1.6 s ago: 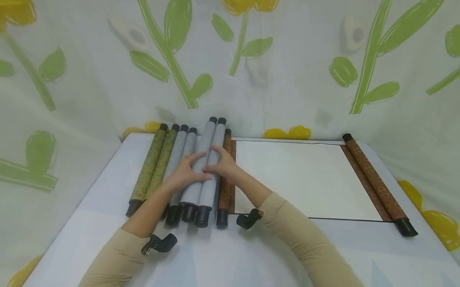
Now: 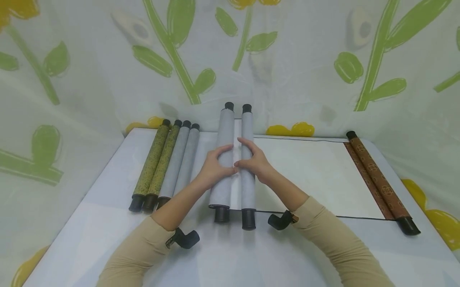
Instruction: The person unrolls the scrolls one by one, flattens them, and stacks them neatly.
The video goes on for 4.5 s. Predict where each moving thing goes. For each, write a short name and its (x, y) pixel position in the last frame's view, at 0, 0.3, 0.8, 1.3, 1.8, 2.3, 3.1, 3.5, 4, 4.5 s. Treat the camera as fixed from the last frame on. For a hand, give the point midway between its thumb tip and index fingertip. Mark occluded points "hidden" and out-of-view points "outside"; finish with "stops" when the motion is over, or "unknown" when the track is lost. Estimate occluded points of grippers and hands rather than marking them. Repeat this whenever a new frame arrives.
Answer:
gray scroll with black end caps: (236, 163) (241, 165) (246, 167) (248, 167) (249, 166) (250, 168) (253, 167) (255, 167) (257, 168) (258, 170)
right hand: (236, 151) (243, 155) (252, 155) (256, 155) (257, 153) (264, 154) (270, 155) (277, 154) (277, 156) (283, 155)

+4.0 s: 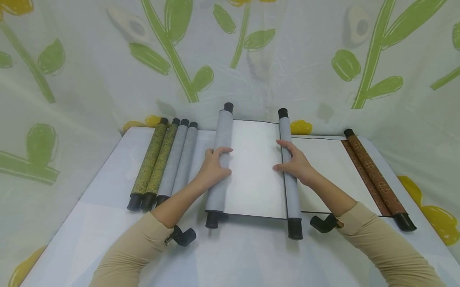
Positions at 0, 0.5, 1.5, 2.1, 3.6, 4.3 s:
left hand: (228, 161) (227, 160) (223, 158) (223, 161) (219, 159) (217, 159)
right hand: (276, 154) (281, 153) (291, 153) (293, 153) (304, 154) (308, 155)

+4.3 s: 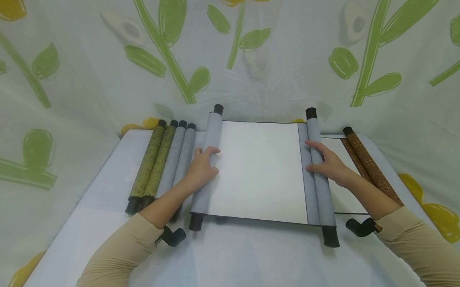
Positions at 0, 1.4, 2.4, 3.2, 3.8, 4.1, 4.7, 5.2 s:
gray scroll with black end caps: (262, 170) (265, 169) (266, 171) (269, 170) (270, 172) (271, 170) stops
left hand: (214, 160) (211, 160) (210, 159) (208, 159) stops
right hand: (306, 155) (316, 155) (320, 157) (325, 157) (329, 157) (329, 157) (335, 155) (339, 155)

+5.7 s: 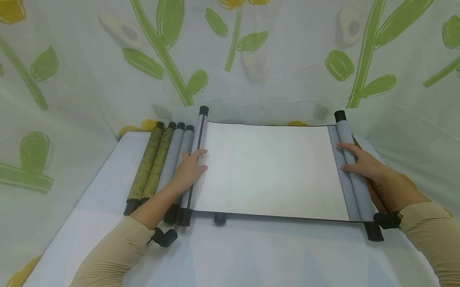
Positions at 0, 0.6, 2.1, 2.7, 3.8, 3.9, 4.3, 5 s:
gray scroll with black end caps: (273, 169) (276, 167) (283, 170) stops
left hand: (203, 158) (203, 155) (215, 156) (212, 159) (204, 152) (203, 152) (195, 153) (177, 152)
right hand: (340, 155) (346, 153) (349, 156) (347, 159) (338, 149) (336, 149) (325, 145) (301, 150)

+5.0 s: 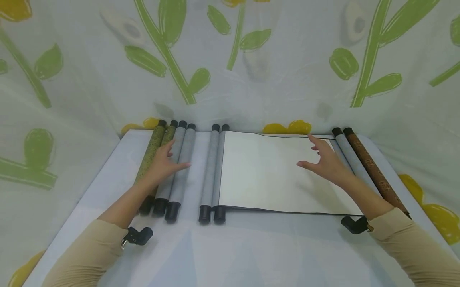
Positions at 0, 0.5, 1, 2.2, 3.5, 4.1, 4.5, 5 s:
gray scroll with black end caps: (176, 167) (176, 167) (177, 168) (179, 169) (180, 169) (181, 168) (182, 169) (186, 167)
left hand: (179, 151) (175, 155) (178, 160) (184, 162) (185, 162) (184, 160) (185, 159) (188, 158)
right hand: (303, 149) (283, 152) (268, 149) (227, 148) (190, 154) (186, 155) (186, 155) (188, 149)

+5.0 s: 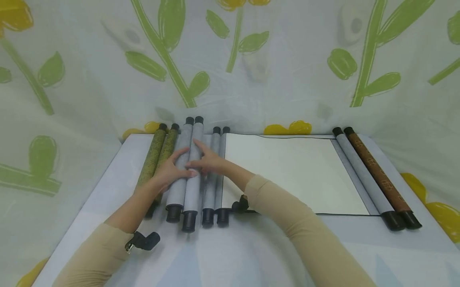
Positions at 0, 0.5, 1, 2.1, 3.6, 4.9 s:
gray scroll with black end caps: (187, 169) (198, 171) (209, 173) (235, 171) (250, 176) (251, 178)
left hand: (189, 160) (201, 162) (212, 163) (236, 162) (242, 168) (233, 167)
right hand: (189, 151) (191, 151) (201, 152) (233, 150) (257, 153) (267, 154)

